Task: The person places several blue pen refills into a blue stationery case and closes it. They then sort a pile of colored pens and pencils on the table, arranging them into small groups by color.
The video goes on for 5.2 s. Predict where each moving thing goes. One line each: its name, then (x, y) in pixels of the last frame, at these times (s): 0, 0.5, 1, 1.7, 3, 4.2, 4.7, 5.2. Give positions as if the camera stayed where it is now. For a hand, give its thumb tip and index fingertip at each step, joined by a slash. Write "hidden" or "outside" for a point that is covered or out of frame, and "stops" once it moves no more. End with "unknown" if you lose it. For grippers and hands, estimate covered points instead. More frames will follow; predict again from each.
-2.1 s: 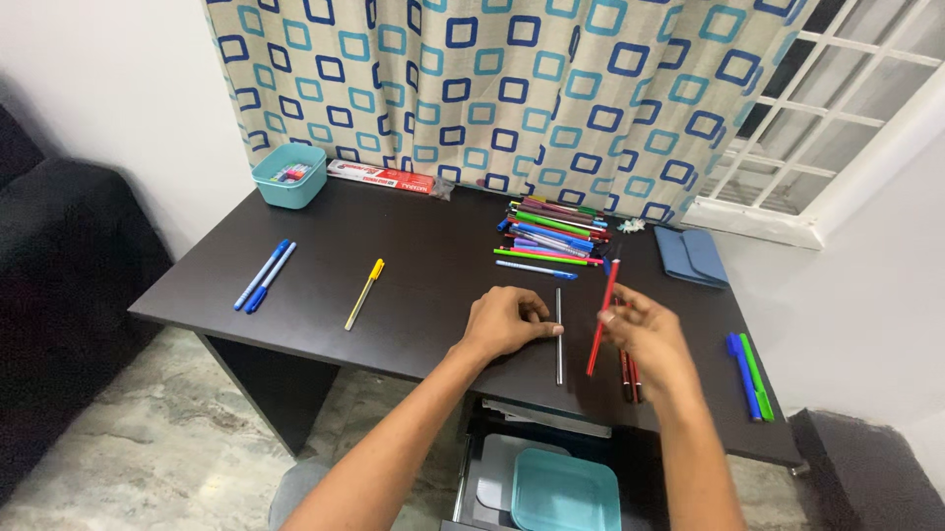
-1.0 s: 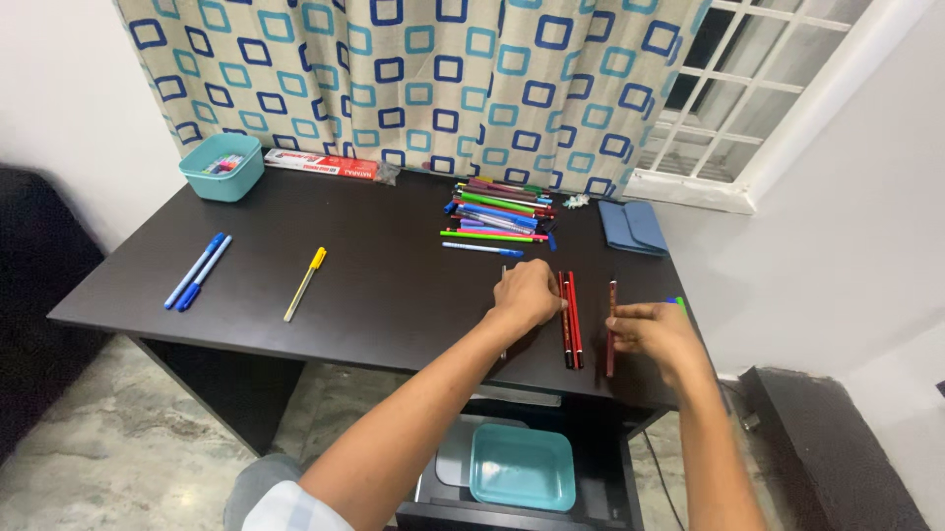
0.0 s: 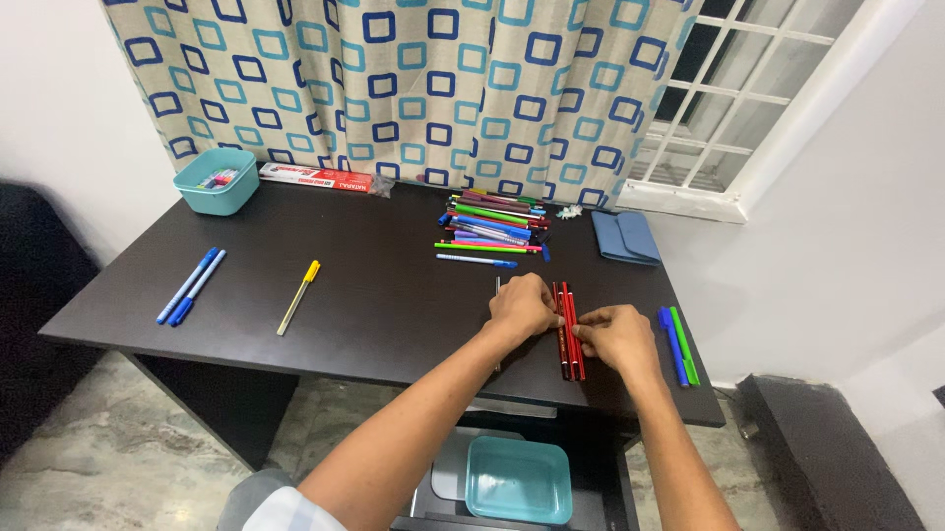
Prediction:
light blue pen with blue cap: (475, 260) (475, 260) (472, 258) (467, 256) (349, 246) (216, 283) stops
left hand: (560, 325)/(547, 315) (563, 320)/(551, 316) (503, 260)/(496, 260) (431, 254)/(428, 254) (262, 230)/(259, 230) (207, 263)/(201, 253) stops
right hand: (576, 328)/(584, 323) (578, 328)/(585, 325) (576, 309)/(577, 307) (489, 258)/(484, 250) (356, 237)/(345, 232) (228, 284)/(213, 281) (225, 283)/(208, 277) (237, 274)/(228, 266)

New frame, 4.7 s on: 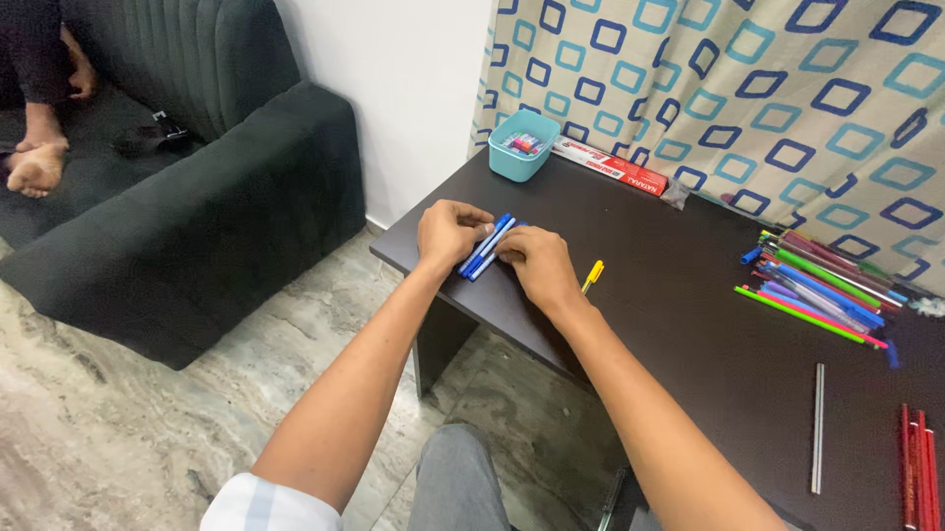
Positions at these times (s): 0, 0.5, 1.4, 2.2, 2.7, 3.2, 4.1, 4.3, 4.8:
neon green pencil: (800, 316) (800, 316) (800, 316) (808, 331) (821, 322) (830, 326) (707, 366) stops
left hand: (490, 228)/(485, 216) (491, 228)/(485, 217) (739, 303)/(736, 291) (750, 315)/(735, 306) (742, 307)/(731, 303) (742, 365)/(730, 352) (688, 334)/(684, 319) stops
right hand: (507, 258)/(496, 246) (530, 258)/(526, 246) (839, 341)/(826, 325) (865, 365)/(856, 348) (886, 331)/(892, 322) (821, 307)/(816, 296) (690, 343)/(712, 338) (694, 340)/(710, 340) (701, 344)/(707, 350)

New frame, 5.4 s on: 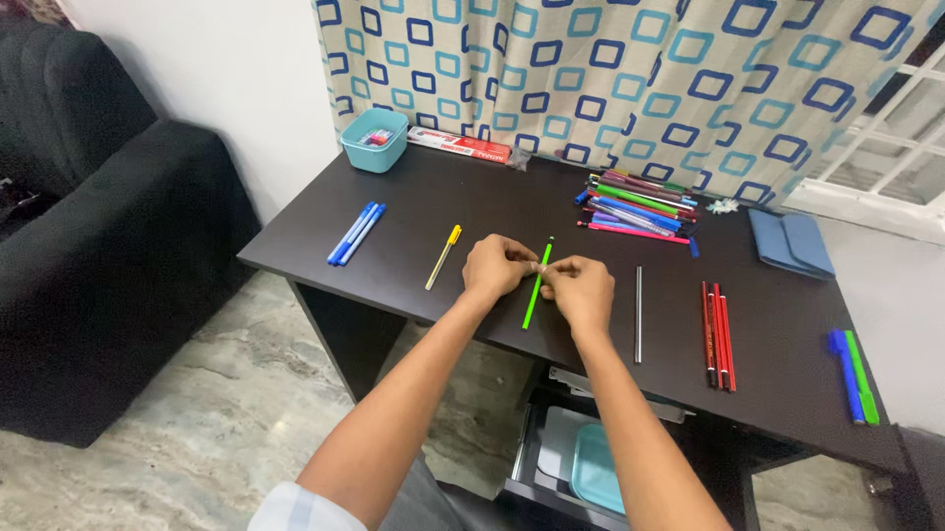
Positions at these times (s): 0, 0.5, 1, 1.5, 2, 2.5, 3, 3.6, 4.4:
pink pencil: (635, 232) (635, 232) (635, 232) (629, 234) (639, 182) (644, 214) (551, 285) (537, 285) (542, 286)
left hand: (534, 267)/(531, 258) (589, 257)/(584, 248) (585, 233)/(584, 225) (581, 230)/(575, 227) (574, 179)/(569, 180) (559, 238)/(557, 231) (542, 260)/(536, 250) (546, 268)/(537, 260) (549, 267)/(539, 261)
right hand: (543, 268)/(548, 272) (596, 269)/(595, 270) (695, 272)/(696, 262) (654, 261)/(653, 253) (646, 227)/(646, 228) (633, 206)/(646, 193) (545, 276)/(564, 272) (545, 279)/(549, 275) (549, 281)/(552, 280)

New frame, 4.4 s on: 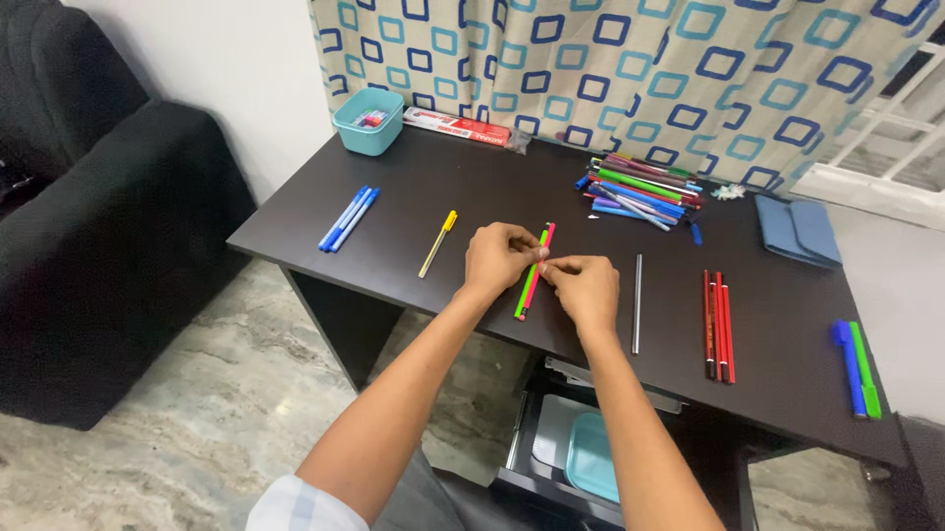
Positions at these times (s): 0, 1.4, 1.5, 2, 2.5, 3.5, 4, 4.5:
white pen with grey grip: (636, 208) (636, 208) (636, 208) (636, 208) (629, 214) (588, 199) (436, 209) (373, 223)
left hand: (546, 251)/(536, 245) (638, 227)/(632, 223) (634, 226)/(630, 223) (623, 223)/(618, 220) (621, 219)/(615, 215) (567, 172)/(559, 160) (419, 167)/(417, 159) (341, 185)/(335, 178)
right hand: (545, 266)/(549, 265) (748, 270)/(747, 272) (734, 272)/(737, 268) (661, 245)/(667, 232) (652, 230)/(658, 225) (612, 234)/(612, 229) (435, 211)/(432, 199) (378, 218)/(374, 211)

